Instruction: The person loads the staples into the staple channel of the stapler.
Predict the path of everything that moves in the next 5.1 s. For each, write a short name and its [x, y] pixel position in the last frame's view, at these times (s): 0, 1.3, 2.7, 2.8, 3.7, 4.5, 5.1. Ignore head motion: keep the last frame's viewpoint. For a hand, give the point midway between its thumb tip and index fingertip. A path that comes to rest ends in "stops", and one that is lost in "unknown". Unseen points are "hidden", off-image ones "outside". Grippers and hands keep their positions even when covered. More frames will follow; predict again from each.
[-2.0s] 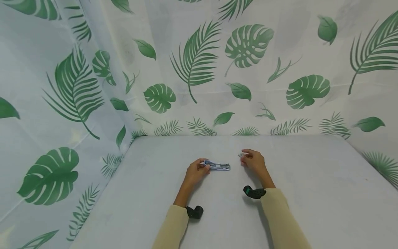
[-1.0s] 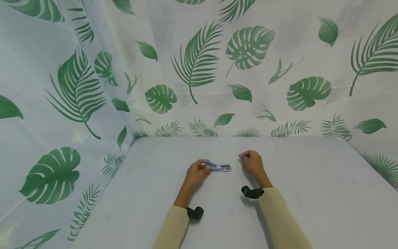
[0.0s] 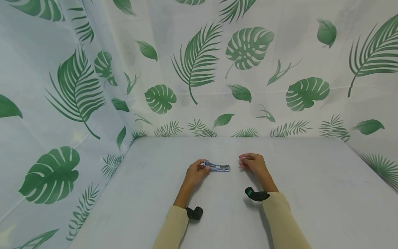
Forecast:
small strip of metal staples: [241, 158] [237, 160] [222, 165] [221, 165] [223, 165] hidden hidden
right hand: [247, 157] [244, 159] [230, 166] [229, 166] [231, 164] [234, 166] [233, 167]

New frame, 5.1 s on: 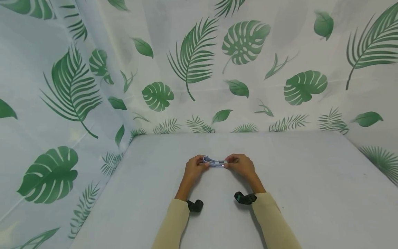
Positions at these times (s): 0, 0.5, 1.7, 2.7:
left hand: [216, 161] [223, 157] [225, 161] [224, 160]

